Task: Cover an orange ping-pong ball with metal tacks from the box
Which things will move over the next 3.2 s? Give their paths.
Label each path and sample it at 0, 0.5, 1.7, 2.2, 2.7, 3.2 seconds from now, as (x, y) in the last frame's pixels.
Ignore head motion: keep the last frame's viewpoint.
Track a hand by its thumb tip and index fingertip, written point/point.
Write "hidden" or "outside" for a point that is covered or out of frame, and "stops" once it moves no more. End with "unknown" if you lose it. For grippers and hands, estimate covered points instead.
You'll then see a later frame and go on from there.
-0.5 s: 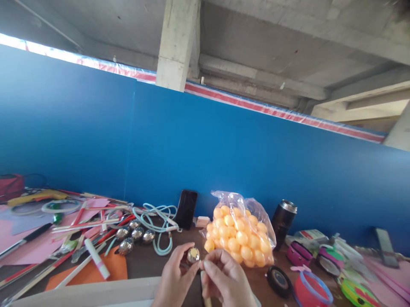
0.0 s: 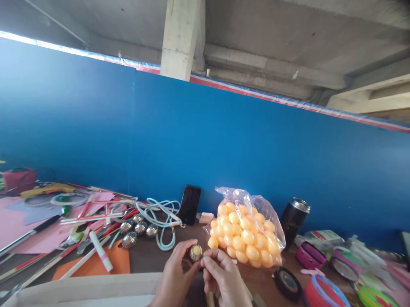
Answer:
ping-pong ball partly covered with metal tacks: (196, 252) (198, 257) (201, 259) stops
left hand: (199, 260)/(197, 243) (199, 264)/(201, 246) (203, 269)/(205, 249) stops
right hand: (205, 254)/(205, 257) (204, 256)/(205, 258) (207, 257)/(207, 266) stops

